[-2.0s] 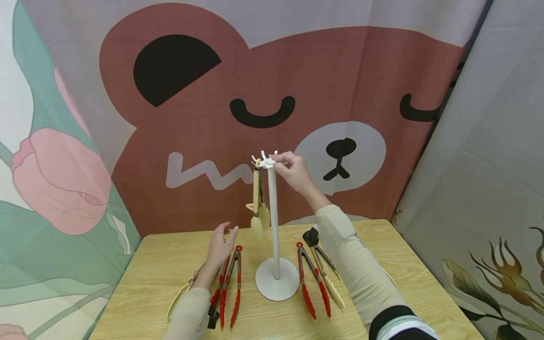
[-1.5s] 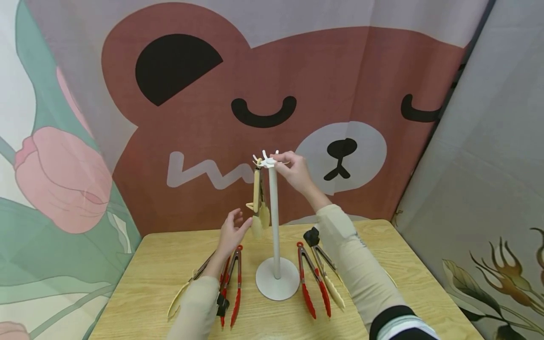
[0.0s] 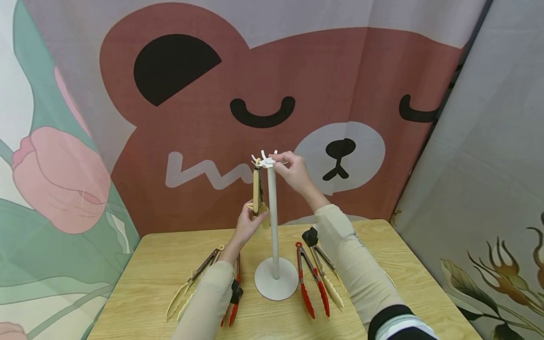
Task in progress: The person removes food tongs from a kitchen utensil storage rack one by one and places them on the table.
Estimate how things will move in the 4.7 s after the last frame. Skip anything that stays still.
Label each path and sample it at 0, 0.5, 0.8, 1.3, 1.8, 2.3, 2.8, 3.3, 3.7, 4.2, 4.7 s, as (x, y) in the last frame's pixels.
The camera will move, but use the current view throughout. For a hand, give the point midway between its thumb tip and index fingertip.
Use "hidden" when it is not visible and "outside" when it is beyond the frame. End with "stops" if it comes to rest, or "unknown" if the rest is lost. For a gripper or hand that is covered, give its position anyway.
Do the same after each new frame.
cream-yellow food tongs: (258, 199) (258, 200) (256, 202) (252, 202) (248, 202) (246, 201) (244, 198) (238, 196) (234, 199) (229, 210) (224, 216)
left hand: (263, 206) (264, 207) (264, 213) (259, 215) (254, 213) (251, 211) (250, 208) (244, 206) (239, 208) (232, 216) (228, 221)

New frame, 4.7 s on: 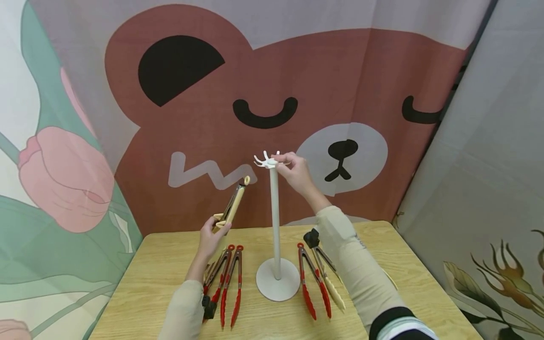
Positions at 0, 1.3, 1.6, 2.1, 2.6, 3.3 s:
cream-yellow food tongs: (226, 216) (205, 237) (199, 244) (192, 252) (187, 259) hidden
left hand: (230, 221) (208, 241) (202, 247) (196, 254) (189, 258) unknown

